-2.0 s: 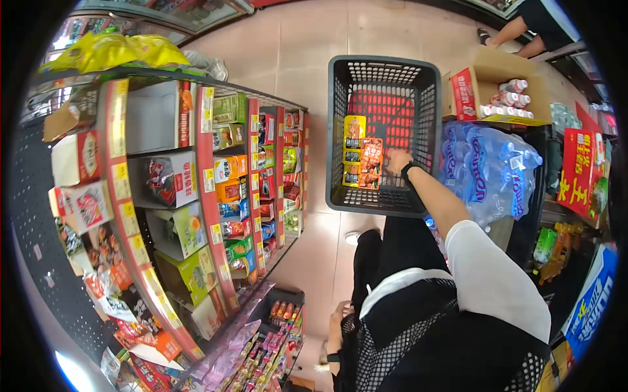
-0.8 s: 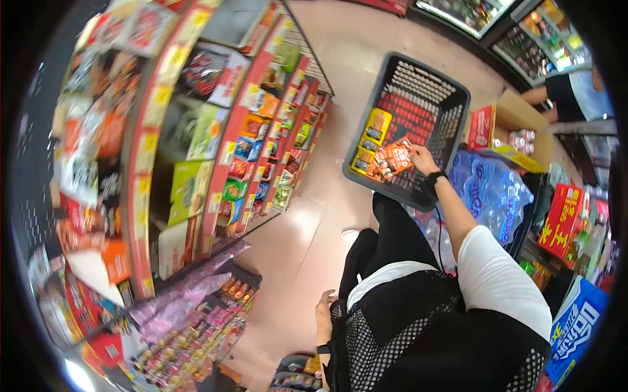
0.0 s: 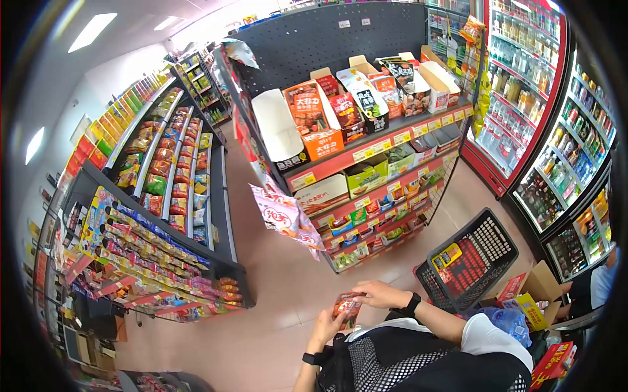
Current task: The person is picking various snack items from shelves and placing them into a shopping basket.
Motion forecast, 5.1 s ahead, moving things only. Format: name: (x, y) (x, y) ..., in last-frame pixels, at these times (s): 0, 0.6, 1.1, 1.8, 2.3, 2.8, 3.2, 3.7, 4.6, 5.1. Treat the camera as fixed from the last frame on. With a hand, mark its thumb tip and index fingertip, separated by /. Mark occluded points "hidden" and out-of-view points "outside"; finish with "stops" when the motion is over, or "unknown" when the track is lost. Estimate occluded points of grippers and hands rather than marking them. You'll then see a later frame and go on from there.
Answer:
orange snack packet: (347, 308) (361, 211) (308, 90) (307, 105) stops
orange snack packet: (441, 267) (441, 267) (441, 267) (441, 267) (441, 267) (441, 267) (441, 267) (445, 263) (446, 278) (454, 280)
left hand: (347, 312)/(343, 310) (337, 294)/(338, 289) (335, 263)/(335, 259) (317, 289)/(318, 284) (336, 300)/(338, 295) (398, 271)/(398, 266) (417, 272)/(414, 272) (419, 283)/(415, 284) (395, 315)/(393, 313) (365, 324)/(363, 319)
right hand: (357, 300)/(353, 294) (375, 193)/(366, 187) (310, 70)/(305, 67) (308, 104)/(303, 98) (425, 215)/(426, 212) (468, 266)/(467, 267) (462, 266)/(460, 268) (454, 261)/(455, 257) (446, 273)/(446, 275) (455, 285)/(455, 283)

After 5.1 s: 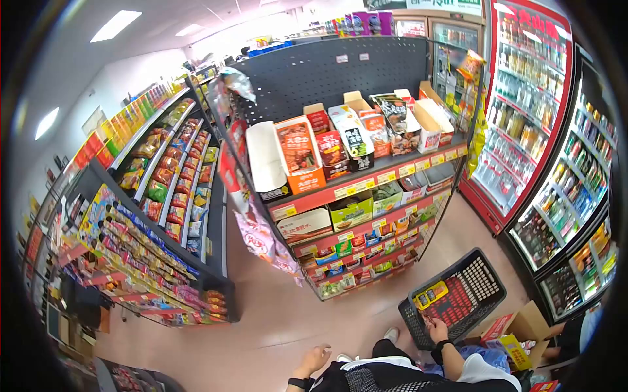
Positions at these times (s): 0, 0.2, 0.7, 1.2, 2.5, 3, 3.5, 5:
orange snack packet: (429, 319) (392, 328) (324, 355) (323, 336) (294, 150) stops
left hand: (330, 352)/(329, 347) (328, 351)/(327, 342) (321, 363)/(319, 356) (317, 351)/(319, 348) (295, 310)/(297, 306) (301, 327)/(304, 324) (321, 330)/(324, 329) (375, 336)/(372, 338)
right hand: (429, 324)/(430, 322) (405, 330)/(405, 323) (329, 355)/(324, 350) (326, 330)/(324, 325) (295, 158)/(290, 156) (332, 219)/(329, 203) (412, 339)/(415, 335) (444, 280)/(446, 283)

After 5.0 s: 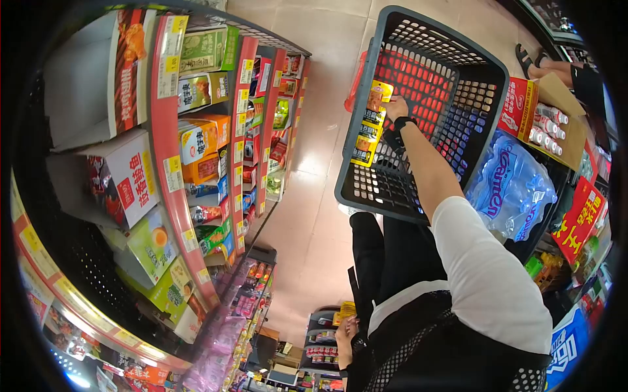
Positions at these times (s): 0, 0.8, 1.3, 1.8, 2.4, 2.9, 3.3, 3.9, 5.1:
yellow fish tofu packet: (379, 101) (432, 175) (308, 350) (298, 367) outside (150, 382) (150, 359) (149, 367) (156, 359)
left hand: (354, 320)/(354, 315) (341, 327)/(339, 320) (319, 362)/(309, 349) (302, 368)/(301, 362) (296, 357)/(291, 353) (298, 353)/(293, 349) (298, 351)/(293, 346) (302, 351)/(297, 346) (309, 346)/(303, 342)
right hand: (380, 101)/(388, 98) (449, 179)/(448, 163) (312, 363)/(303, 354) (291, 384)/(285, 381) outside outside (149, 377)/(147, 376) (154, 385)/(153, 385) (153, 381)/(150, 383)

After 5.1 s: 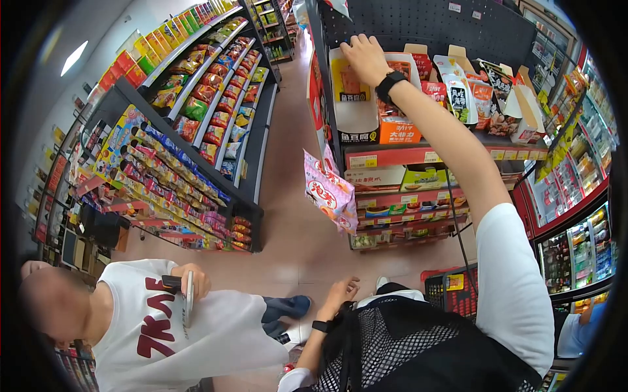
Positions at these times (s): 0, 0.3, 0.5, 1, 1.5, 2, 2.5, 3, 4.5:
yellow fish tofu packet: (455, 281) (455, 281) (455, 281) (455, 281) (455, 281) (455, 281) (455, 281) (455, 281) (459, 266)
left hand: (358, 285)/(358, 277) (359, 284)/(359, 276) (362, 284)/(362, 277) (361, 283)/(362, 274) (361, 283)/(361, 275) (360, 286)/(361, 278) (354, 289)/(354, 282) (375, 295)/(379, 289) (426, 304)/(424, 302)
right hand: (354, 58)/(347, 48) (357, 58)/(353, 47) (363, 61)/(362, 50) (364, 68)/(362, 57) (365, 68)/(366, 57) (363, 70)/(363, 56) (496, 169)/(503, 162) (447, 328)/(448, 330) (468, 266)/(469, 269)

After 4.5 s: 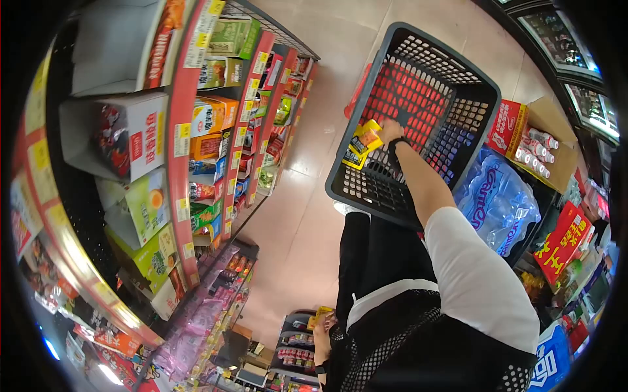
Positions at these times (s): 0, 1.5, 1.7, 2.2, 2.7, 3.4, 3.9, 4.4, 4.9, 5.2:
yellow fish tofu packet: (367, 136) (234, 385) outside (119, 358) (123, 340) stops
left hand: (333, 319)/(332, 313) (302, 347)/(302, 343) (301, 341)/(300, 336) (285, 335)/(284, 330) (269, 327)/(267, 320) (292, 337)/(289, 331) (305, 331)/(305, 325) (298, 320)/(299, 318) (322, 312)/(324, 313) (328, 317)/(330, 317)
right hand: (375, 131)/(381, 128) outside outside (120, 379)/(116, 375) (116, 356)/(114, 359) (142, 382)/(134, 388) (333, 290)/(328, 282) (404, 208)/(404, 206) (377, 143)/(378, 137) (366, 141)/(368, 126)

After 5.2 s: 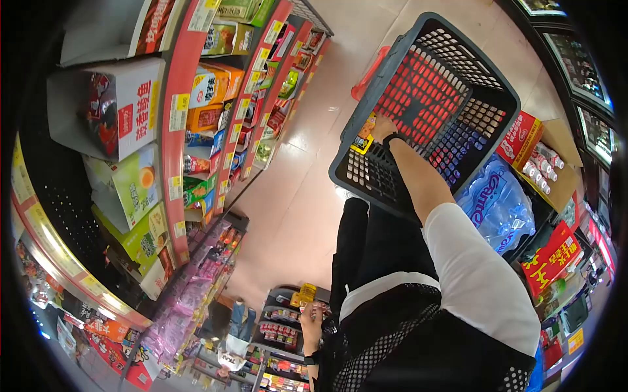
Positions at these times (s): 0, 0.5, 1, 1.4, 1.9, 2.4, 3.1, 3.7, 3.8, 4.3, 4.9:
yellow fish tofu packet: (365, 135) (374, 167) (341, 272) (267, 353) outside (111, 363) (111, 322) (109, 318) (109, 318) (109, 318) hidden
left hand: (319, 306)/(321, 306) (312, 313)/(314, 311) (286, 328)/(283, 324) (267, 359)/(262, 353) (266, 352)/(264, 348) (262, 347)/(261, 342) (244, 338)/(243, 334) (243, 329)/(243, 325) (244, 328)/(243, 323) (251, 314)/(251, 309) (308, 278)/(310, 272)
right hand: (373, 127)/(377, 112) (380, 168)/(382, 161) (352, 285)/(352, 276) (261, 368)/(257, 364) outside (109, 374)/(103, 369) (109, 337)/(106, 332) (140, 380)/(134, 384) (153, 379)/(146, 384) (386, 265)/(391, 259) (449, 251)/(450, 246)

